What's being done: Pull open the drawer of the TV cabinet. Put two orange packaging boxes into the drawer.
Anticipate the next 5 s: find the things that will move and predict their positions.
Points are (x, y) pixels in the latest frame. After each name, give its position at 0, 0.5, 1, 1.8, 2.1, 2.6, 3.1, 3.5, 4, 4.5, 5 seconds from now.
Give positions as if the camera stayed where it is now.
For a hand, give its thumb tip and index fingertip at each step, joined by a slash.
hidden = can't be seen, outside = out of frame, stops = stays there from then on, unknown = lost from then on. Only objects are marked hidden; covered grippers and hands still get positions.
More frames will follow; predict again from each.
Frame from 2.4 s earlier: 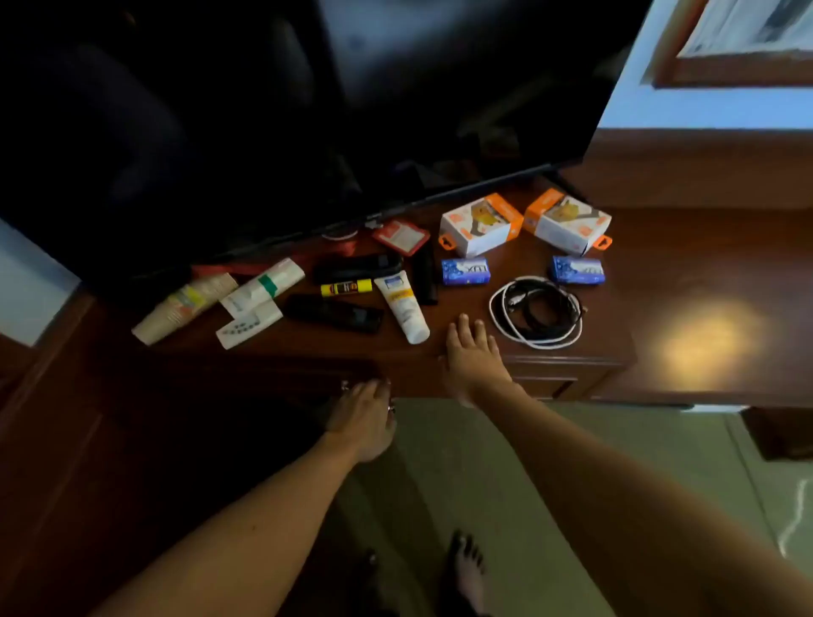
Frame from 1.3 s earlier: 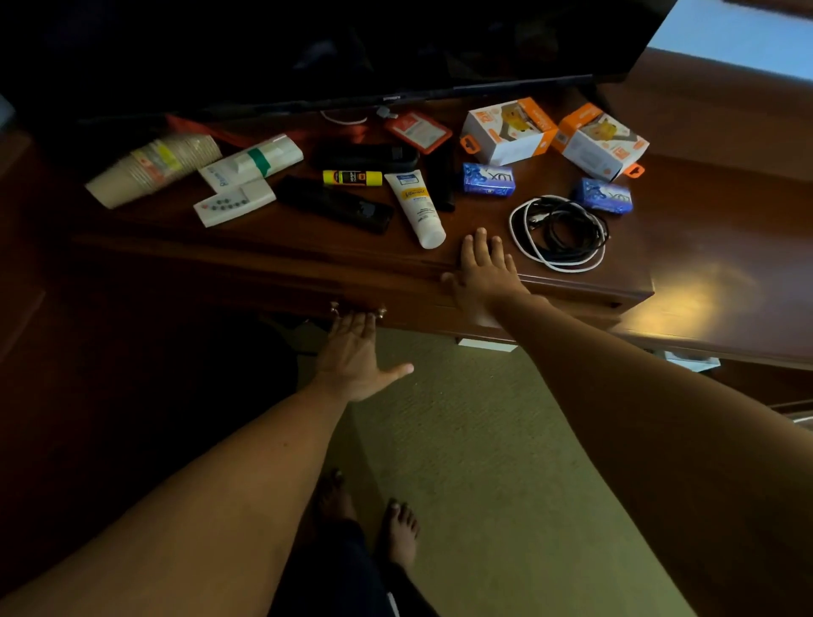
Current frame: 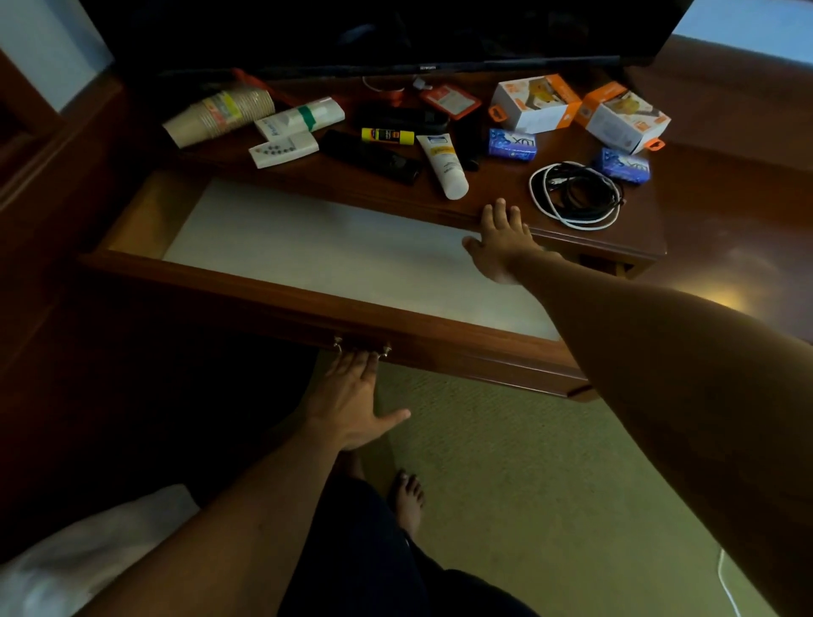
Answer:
wooden drawer with white bottom: (356, 286) (357, 288) (352, 290) (353, 297) (351, 300) (422, 341) stops
left hand: (409, 409)/(372, 348) (405, 434)/(370, 367) (398, 451)/(363, 382) (389, 470)/(357, 398) (387, 476)/(355, 404) (399, 422)/(380, 375) (506, 163)/(497, 117) (563, 106)/(554, 79) (572, 115)/(560, 87) (546, 110)/(575, 94) (578, 103)/(552, 90)
right hand: (466, 237)/(489, 206) (464, 236)/(490, 204) (464, 236)/(490, 204) (463, 238)/(491, 207) (464, 236)/(491, 208) (474, 227)/(492, 215) (572, 140)/(563, 133) (630, 129)/(637, 117) (605, 113)/(629, 93) (633, 127)/(623, 92) (611, 101)/(638, 96)

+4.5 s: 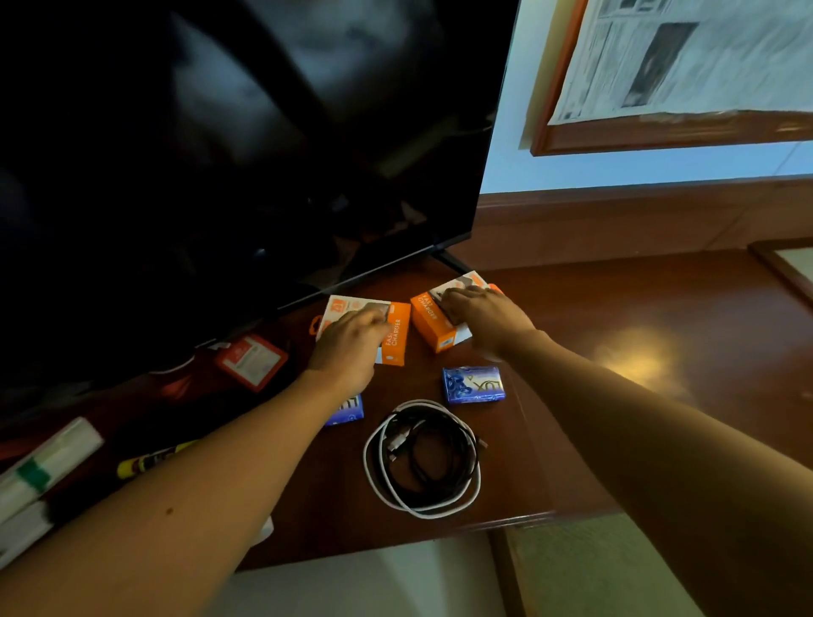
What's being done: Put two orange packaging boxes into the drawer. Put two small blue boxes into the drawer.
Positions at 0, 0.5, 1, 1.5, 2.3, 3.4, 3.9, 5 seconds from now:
orange and white charger box: (363, 329) (364, 334) (369, 328) (369, 343) outside outside outside outside
orange and white charger box: (455, 312) (454, 314) (447, 314) (462, 351) outside outside outside outside
small blue Lux soap box: (346, 410) (346, 410) (346, 410) (346, 410) (346, 410) (346, 410) (346, 410) (361, 404)
left hand: (361, 352)/(390, 319) (395, 331)/(366, 315) (412, 335)/(366, 307) (413, 366)/(356, 324) outside outside outside (350, 418)/(366, 357)
right hand: (468, 334)/(443, 298) (434, 308)/(464, 288) (416, 313)/(463, 283) (423, 349)/(479, 318) outside outside outside (477, 406)/(463, 360)

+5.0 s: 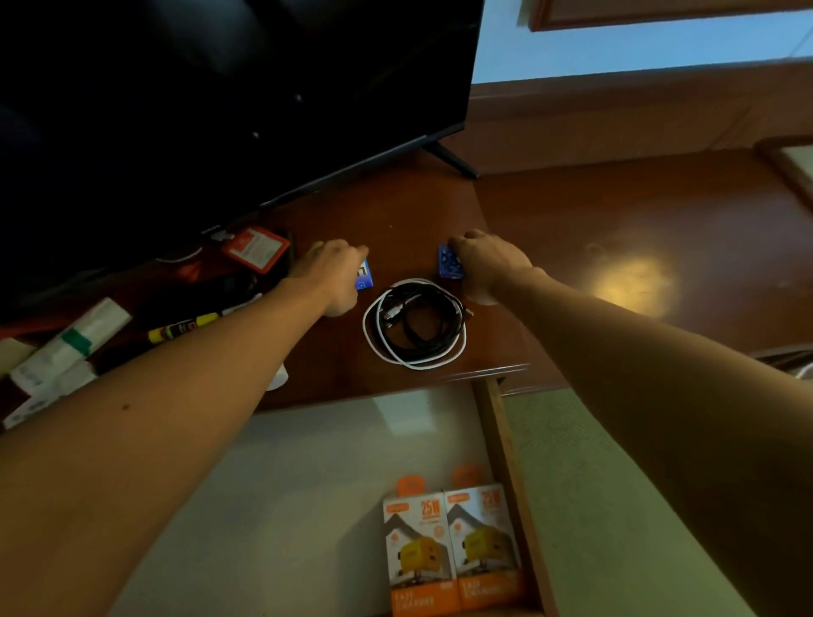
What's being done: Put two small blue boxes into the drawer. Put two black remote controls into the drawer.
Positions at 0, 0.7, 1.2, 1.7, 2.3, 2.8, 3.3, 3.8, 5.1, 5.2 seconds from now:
small blue Lux soap box: (358, 275) (394, 440) (400, 461) (401, 442) (411, 454) (414, 460) (374, 477) stops
small blue Lux soap box: (455, 262) (447, 420) (440, 437) (437, 439) (445, 447) (446, 449) (473, 444) (473, 444) hidden hidden
flat black remote control: (133, 363) (133, 363) (133, 363) (133, 363) (133, 363) (133, 363) (133, 363) (133, 363) (167, 376) (172, 384)
slim black remote control: (285, 254) (285, 254) (285, 254) (285, 254) (285, 254) (285, 254) (285, 254) (285, 254) (301, 298) (308, 309)
left hand: (349, 291)/(362, 238) (392, 443)/(400, 393) (394, 472)/(403, 432) (395, 446)/(402, 412) (396, 446)/(395, 431) (401, 449)/(401, 429) (352, 442)/(347, 418) (195, 399)/(194, 379) (195, 378)/(157, 379) (200, 385)/(171, 385)
right hand: (465, 281)/(453, 241) (464, 453)/(431, 394) (453, 462)/(435, 420) (443, 446)/(432, 426) (448, 452)/(443, 430) (446, 455)/(443, 431) (396, 435)/(385, 413) (259, 383)/(271, 375) (283, 318)/(309, 311) (287, 332)/(316, 320)

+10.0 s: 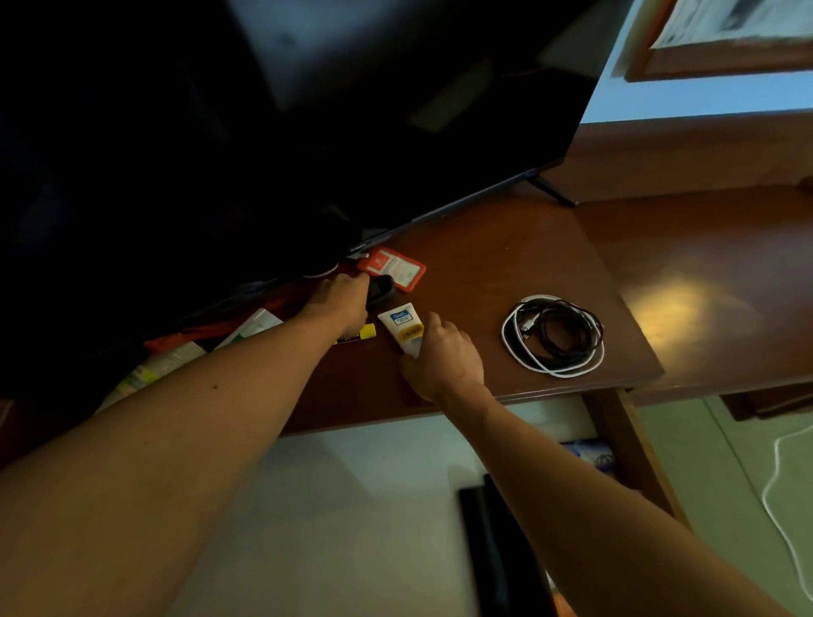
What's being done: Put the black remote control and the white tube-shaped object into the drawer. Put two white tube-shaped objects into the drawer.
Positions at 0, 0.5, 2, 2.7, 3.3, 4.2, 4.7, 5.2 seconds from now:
rounded black remote control: (358, 295) (381, 351) (404, 572) (418, 574) (402, 595) stops
white tube with blue and yellow label: (409, 336) (437, 381) (458, 584) (459, 585) (433, 577) stops
white remote with green band: (253, 328) (253, 328) (253, 328) (253, 328) (253, 328) (245, 341) (252, 340) (270, 385)
small white remote with grey buttons: (229, 396) (229, 396) (229, 396) (229, 396) (229, 396) (301, 380) (300, 394) (320, 433)
left hand: (361, 311)/(360, 282) (397, 368)/(374, 323) (412, 562)/(383, 504) (423, 570)/(395, 500) (304, 469)/(293, 437) (242, 368)/(242, 335) (251, 370)/(241, 320) (282, 404)/(253, 360)
right hand: (402, 356)/(424, 322) (424, 404)/(455, 376) (435, 572)/(437, 505) (439, 563)/(438, 506) (343, 471)/(339, 447) (253, 404)/(273, 396) (276, 414)/(299, 366) (293, 456)/(322, 396)

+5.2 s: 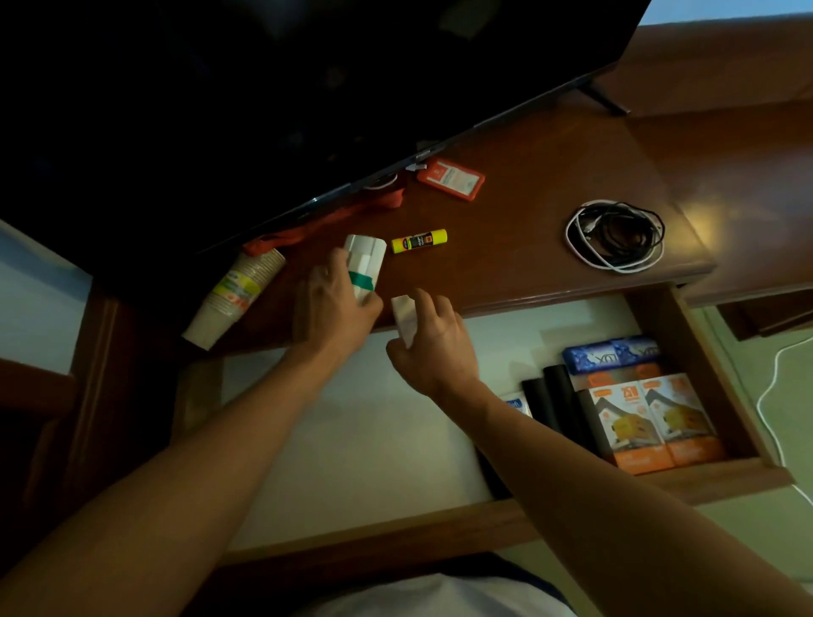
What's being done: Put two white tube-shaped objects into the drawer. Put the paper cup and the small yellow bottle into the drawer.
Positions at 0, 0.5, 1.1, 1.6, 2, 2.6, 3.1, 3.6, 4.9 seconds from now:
white remote with green band: (358, 282) (400, 425) (424, 455) (438, 459) stops
small white remote with grey buttons: (409, 324) (450, 427) (470, 469) (473, 471) (471, 468) (471, 468) (471, 468) (471, 468) hidden
stack of paper cups: (234, 296) (234, 296) (234, 296) (234, 296) (234, 296) (241, 291) (251, 303) (327, 394) (383, 458)
yellow and black glue stick: (419, 240) (419, 240) (419, 240) (419, 240) (419, 240) (416, 242) (382, 275) (385, 359) (416, 483)
left hand: (375, 297)/(345, 256) (416, 435)/(388, 397) (441, 456)/(408, 400) (446, 460)/(416, 403) (427, 411)/(400, 369) (265, 304)/(228, 266) (271, 314)/(236, 280) (347, 400)/(308, 366) (388, 464)/(383, 455)
right hand: (391, 342)/(412, 290) (437, 440)/(445, 397) (449, 456)/(454, 424) (464, 454)/(454, 427) (441, 398)/(427, 379) (406, 264)/(402, 236) (375, 298)/(378, 269) (384, 375)/(385, 346) (418, 473)/(407, 448)

